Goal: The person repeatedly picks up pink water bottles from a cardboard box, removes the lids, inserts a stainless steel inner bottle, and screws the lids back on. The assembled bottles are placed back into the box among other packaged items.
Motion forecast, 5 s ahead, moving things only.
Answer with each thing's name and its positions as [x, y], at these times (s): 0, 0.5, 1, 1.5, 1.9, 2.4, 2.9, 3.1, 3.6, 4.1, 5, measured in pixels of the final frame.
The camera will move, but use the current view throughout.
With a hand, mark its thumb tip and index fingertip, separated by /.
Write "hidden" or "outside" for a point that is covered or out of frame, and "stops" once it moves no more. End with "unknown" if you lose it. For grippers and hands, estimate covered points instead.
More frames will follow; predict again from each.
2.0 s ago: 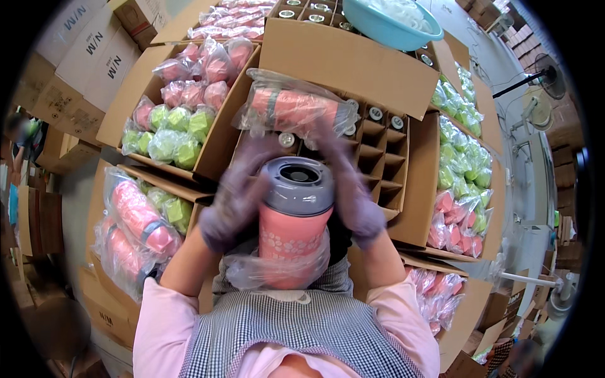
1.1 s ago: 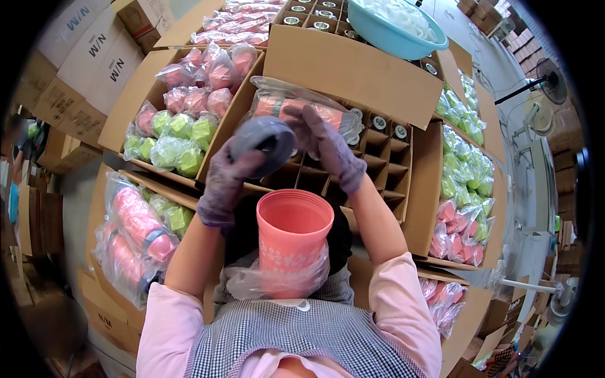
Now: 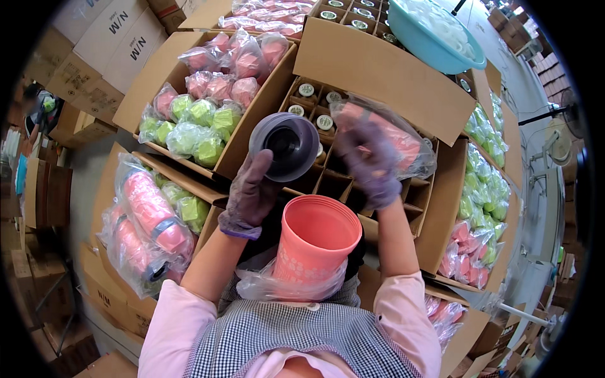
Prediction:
pink flask body with flower print: [315, 246] [315, 246] [315, 246] [315, 246] [315, 246] [315, 246] [315, 246] [315, 246] [306, 254] [311, 258] [314, 258]
grey screw-on cap: [284, 146] [287, 132] [246, 145] [304, 147] [294, 150] [279, 154] [300, 163] [322, 197] [332, 218] [341, 216] [330, 217]
shiny silver inner bottle: [318, 150] [316, 148] [314, 147] [293, 97] [297, 134] [317, 220] [314, 234] [320, 226] hidden hidden hidden
left hand: [261, 151]/[274, 134] [296, 150]/[269, 119] [223, 144]/[225, 124] [256, 90]/[311, 106] [241, 99]/[297, 96] [274, 147]/[272, 115] [266, 144]/[293, 133] [312, 192]/[327, 162] [328, 231]/[344, 202] [341, 233]/[357, 203] [293, 191]/[305, 164]
right hand: [339, 146]/[345, 120] [288, 135]/[295, 120] [314, 157]/[304, 149] [328, 142]/[316, 94] [377, 183]/[370, 117] [331, 195]/[320, 168] [309, 223]/[307, 216] [397, 165]/[371, 179] [337, 185]/[316, 170] [350, 162]/[313, 165] [392, 170]/[350, 175]

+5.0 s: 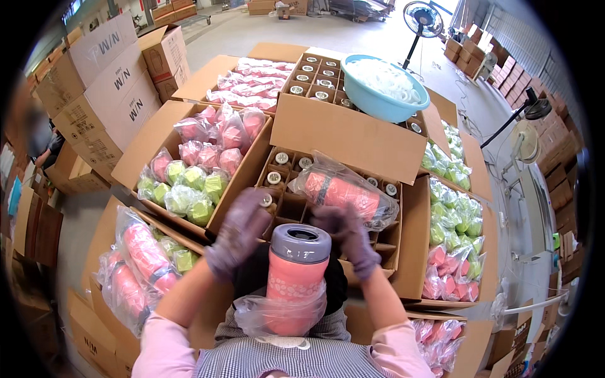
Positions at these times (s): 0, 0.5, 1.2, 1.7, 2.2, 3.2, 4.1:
pink flask body with flower print: [295, 283] [295, 283] [290, 334] [312, 308] [277, 336] [290, 321] [285, 325]
grey screw-on cap: [301, 243] [301, 243] [329, 330] [336, 281] [300, 327] [303, 303] [305, 314]
left hand: [270, 234]/[278, 213] [253, 226]/[261, 215] [289, 338]/[294, 289] [317, 318]/[307, 284] [276, 339]/[287, 286] [301, 333]/[284, 281] [281, 335]/[281, 281]
right hand: [347, 208]/[315, 219] [334, 229]/[319, 222] [328, 344]/[300, 309] [338, 288]/[319, 269] [312, 349]/[268, 307] [300, 317]/[282, 280] [329, 313]/[308, 300]

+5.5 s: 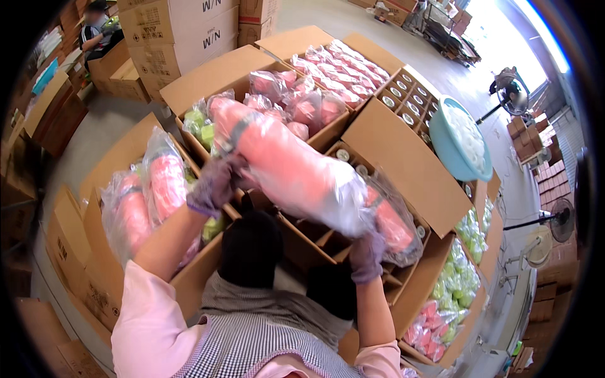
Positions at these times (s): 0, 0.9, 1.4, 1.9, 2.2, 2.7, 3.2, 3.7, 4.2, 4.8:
pink flask body with flower print: [284, 165] [231, 101] [239, 95] stops
bagged pink flask with grey cap: [305, 110] [305, 110] [304, 124] [312, 131] [308, 129] [289, 91] [291, 102] [288, 109] [280, 109] [249, 126]
empty clear plastic bag: hidden hidden hidden hidden hidden hidden hidden [272, 82] [273, 85] [261, 90]
left hand: [243, 164]/[253, 149] [228, 114]/[227, 113] [291, 113]/[294, 104] [299, 120]/[302, 113] [293, 138]/[293, 134] [271, 101]/[273, 98] [275, 112]/[273, 106] [275, 118]/[271, 116] [259, 123]/[260, 117] [215, 130]/[216, 126]
right hand: [356, 220]/[356, 209] [297, 209]/[295, 209] [306, 210]/[304, 207] [309, 217]/[311, 209] [305, 221]/[307, 213] [292, 231]/[297, 218] [291, 238]/[300, 224] [321, 159]/[325, 145] [302, 96]/[306, 93] [291, 106]/[297, 104]

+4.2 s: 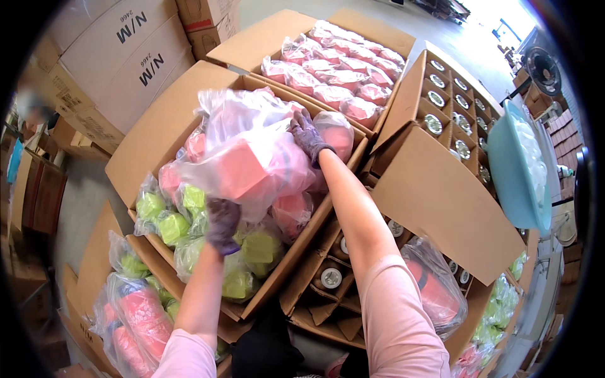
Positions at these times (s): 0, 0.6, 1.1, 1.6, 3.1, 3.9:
bagged pink flask with grey cap: [257, 170] [223, 202] [203, 195] [186, 250] outside outside
empty clear plastic bag: [244, 113] [229, 123] [272, 141] [289, 153] [322, 303] [322, 303]
left hand: [234, 193]/[234, 181] [181, 210]/[182, 201] [162, 222]/[159, 211] [159, 277]/[136, 265] outside outside
right hand: [290, 120]/[296, 109] [278, 135]/[286, 128] [287, 142]/[290, 136] [295, 159]/[296, 153] outside outside

